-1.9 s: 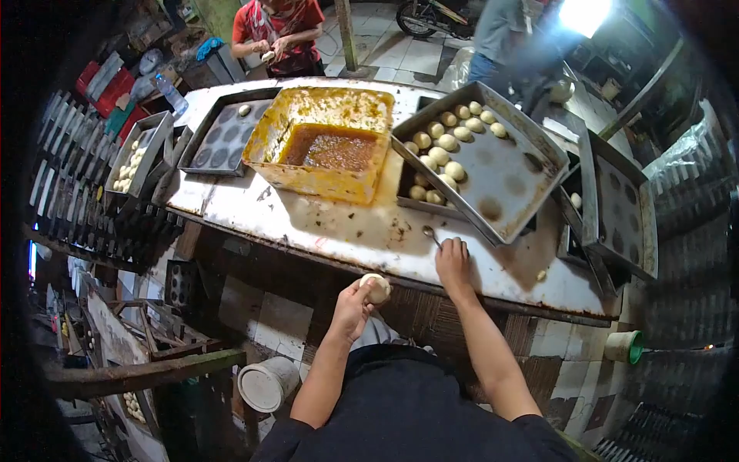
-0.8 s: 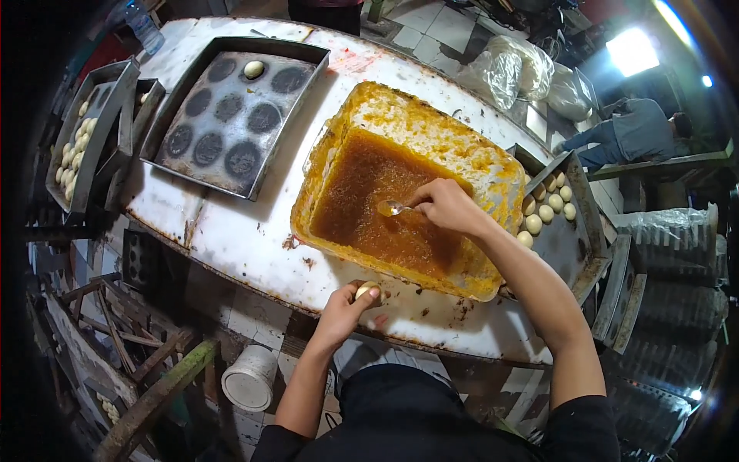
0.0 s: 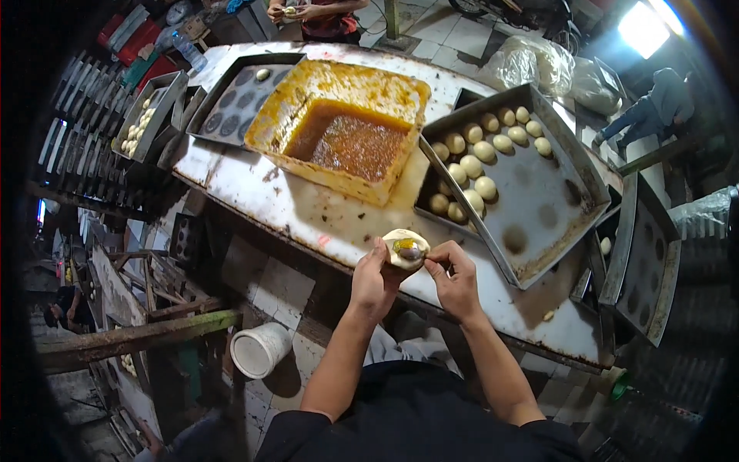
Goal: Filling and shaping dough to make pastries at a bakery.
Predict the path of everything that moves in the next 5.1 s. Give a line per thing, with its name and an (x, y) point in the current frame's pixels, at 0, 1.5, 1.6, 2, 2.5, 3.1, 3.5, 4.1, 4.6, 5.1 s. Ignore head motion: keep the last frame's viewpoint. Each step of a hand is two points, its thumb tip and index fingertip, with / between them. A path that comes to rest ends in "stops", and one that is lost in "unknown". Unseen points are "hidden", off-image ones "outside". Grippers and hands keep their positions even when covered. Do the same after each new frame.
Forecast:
metal spoon: (420, 254) (456, 275) (456, 275) (456, 275) (456, 275) (456, 275) (453, 273) (516, 282) (629, 285) (551, 202)
pale dough ball: (404, 248) (436, 419) (446, 420) hidden hidden (625, 285) stops
pale dough ball: (485, 188) (485, 188) (485, 188) (485, 188) (485, 188) (479, 190) (475, 190) (399, 297) (559, 283) (531, 247)
left hand: (375, 235)/(403, 235) (434, 440)/(444, 427) (446, 442)/(455, 427) (469, 404)/(469, 403) (531, 358)/(526, 352) (488, 201)/(481, 178) (487, 189)/(474, 190) (409, 298)/(408, 301) (570, 297)/(572, 280) (533, 243)/(534, 249)
right hand: (429, 259)/(432, 258) (445, 441)/(445, 434) (454, 437)/(454, 431) (475, 408)/(474, 401) (528, 358)/(520, 339) (621, 298)/(618, 296) (463, 290)/(466, 285) (517, 290)/(522, 291) (636, 292)/(635, 292) (552, 224)/(560, 208)

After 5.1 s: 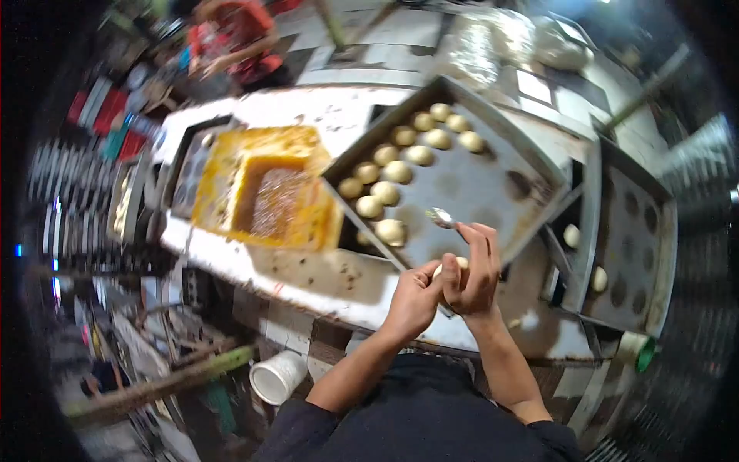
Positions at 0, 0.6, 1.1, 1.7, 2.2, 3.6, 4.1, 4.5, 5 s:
metal spoon: (450, 223) (292, 194) (270, 209) (288, 284) (411, 294) (418, 301) stops
pale dough ball: (453, 268) (228, 275) (220, 283) (283, 282) (328, 326) (466, 445) (441, 416) (540, 355) (629, 260)
left hand: (445, 269)/(453, 271) (219, 270)/(233, 267) (210, 279)/(224, 276) (271, 279)/(288, 275) (319, 333)/(327, 313) (466, 453)/(472, 438) (445, 412)/(449, 410) (505, 394)/(507, 387) (554, 338)/(559, 306)
right hand: (443, 254)/(463, 226) (296, 193)/(298, 191) (272, 207)/(275, 203) (290, 289)/(292, 286) (415, 300)/(417, 296) (470, 445)/(472, 439) (454, 412)/(451, 405) (504, 395)/(498, 365) (624, 275)/(635, 251)

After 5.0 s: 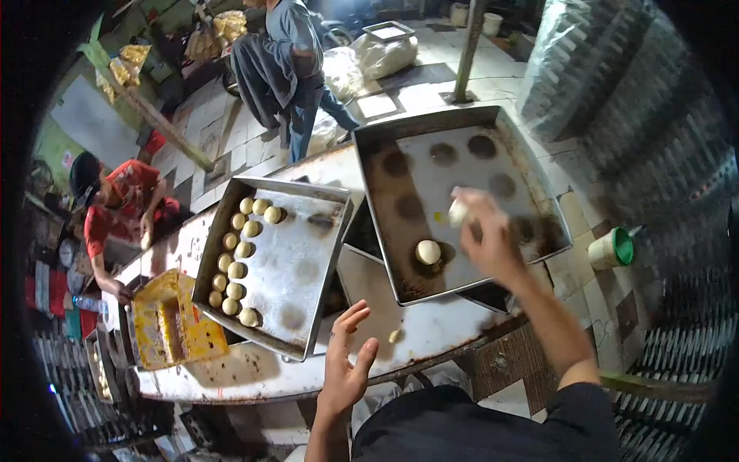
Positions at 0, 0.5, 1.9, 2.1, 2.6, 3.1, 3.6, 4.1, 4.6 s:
metal spoon: (307, 355) (307, 355) (181, 360) (188, 328) (189, 332) (182, 370) (277, 355) (283, 360) (283, 360)
pale dough ball: (460, 211) (460, 195) stops
pale dough ball: (248, 316) (249, 313) (184, 393) (169, 386) (164, 384) (174, 381) (202, 403) outside outside
left hand: (379, 342)/(369, 311) (269, 320)/(256, 316) (194, 396)/(206, 390) (181, 386)/(188, 382) (175, 385)/(182, 381) (186, 375)/(192, 371) (207, 403)/(209, 387) outside outside
right hand: (460, 230)/(458, 197) (346, 373)/(344, 367) (186, 367)/(181, 361) (190, 328)/(191, 326) (189, 328)/(191, 325) (188, 378)/(188, 375) (282, 361)/(282, 357) outside outside

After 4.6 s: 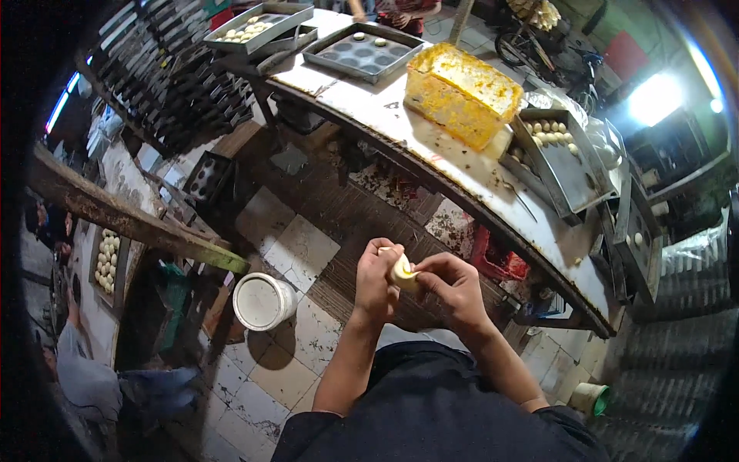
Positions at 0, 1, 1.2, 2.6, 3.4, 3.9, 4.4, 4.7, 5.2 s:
metal spoon: (518, 199) (518, 199) (518, 199) (518, 199) (518, 199) (518, 199) (518, 199) (514, 196) (457, 98)
pale dough ball: (400, 268) (553, 289) (545, 268) hidden (622, 220) (628, 220) stops
pale dough ball: hidden (530, 143) (530, 143) (530, 143) (530, 143) (528, 135) (511, 209) (471, 174) (417, 121)
left hand: (397, 244)/(401, 247) (563, 290)/(560, 282) (547, 257)/(545, 260) (643, 270)/(645, 265) (566, 184)/(557, 171) (530, 152)/(524, 143) (515, 213)/(512, 216) (464, 171)/(466, 176) (419, 125)/(419, 135)
right hand: (422, 277)/(418, 267) (560, 292)/(556, 286) (555, 269)/(554, 264) (648, 271)/(639, 261) (623, 229)/(626, 220) (595, 219)/(594, 211) (529, 198)/(525, 194) (514, 201)/(516, 200) (470, 109)/(467, 107)

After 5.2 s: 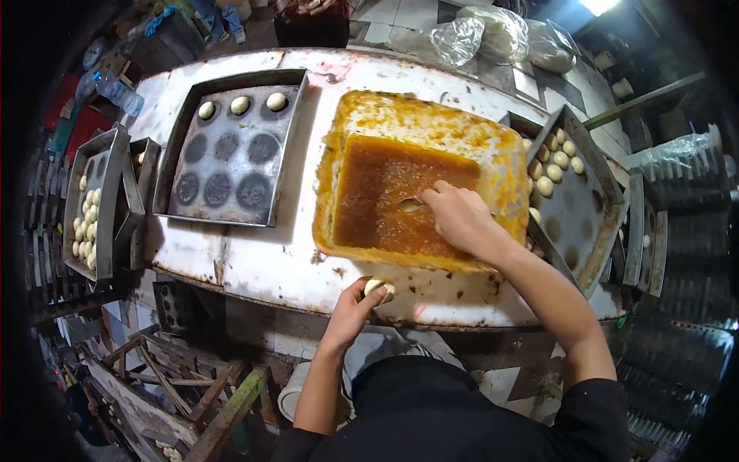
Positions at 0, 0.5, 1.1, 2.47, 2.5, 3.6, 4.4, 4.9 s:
metal spoon: (419, 203) (382, 215) (496, 293) (527, 295) stops
pale dough ball: (378, 290) (350, 288) (468, 289) (501, 432) (505, 431) hidden (643, 267) (643, 267)
pale dough ball: (533, 208) (533, 208) (533, 208) (533, 208) (533, 208) (533, 208) (526, 213) (502, 360)
left hand: (381, 286)/(385, 288) (354, 279)/(360, 281) (469, 293)/(476, 284) (514, 450)/(510, 443) (517, 447)/(515, 439) (614, 340)/(611, 336) (526, 217)/(511, 205) (500, 354)/(496, 347)
right hand: (444, 210)/(437, 204) (396, 213)/(390, 208) (494, 298)/(495, 293) (517, 445)/(517, 439) (521, 444)/(521, 439) (616, 341)/(614, 316) (651, 281)/(649, 276) (608, 325)/(600, 323)

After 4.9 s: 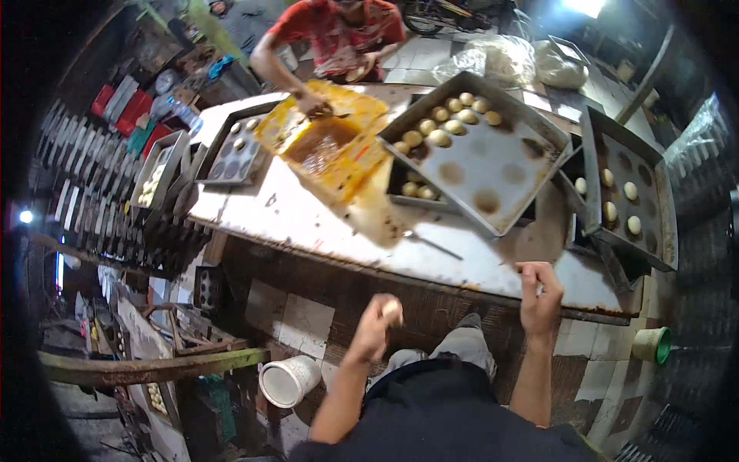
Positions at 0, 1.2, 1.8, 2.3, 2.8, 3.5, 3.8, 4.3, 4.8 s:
metal spoon: (431, 244) (304, 151) (300, 157) (353, 218) (405, 247) (435, 244) stops
pale dough ball: (390, 310) (279, 229) (245, 205) (323, 201) (331, 256) (280, 431) (355, 450) (494, 403) (507, 326)
left hand: (393, 305)/(395, 301) (271, 226)/(281, 230) (244, 207)/(254, 208) (307, 203)/(326, 200) (317, 256)/(332, 246) (277, 409)/(289, 401) (364, 443)/(354, 428) (480, 395)/(485, 377) (509, 307)/(512, 311)
right hand: (527, 267)/(520, 269) (325, 159)/(324, 155) (311, 160)/(313, 159) (364, 225)/(367, 224) (416, 252)/(413, 249) (305, 432)/(293, 421) (369, 434)/(371, 425) (490, 394)/(493, 388) (506, 319)/(509, 302)

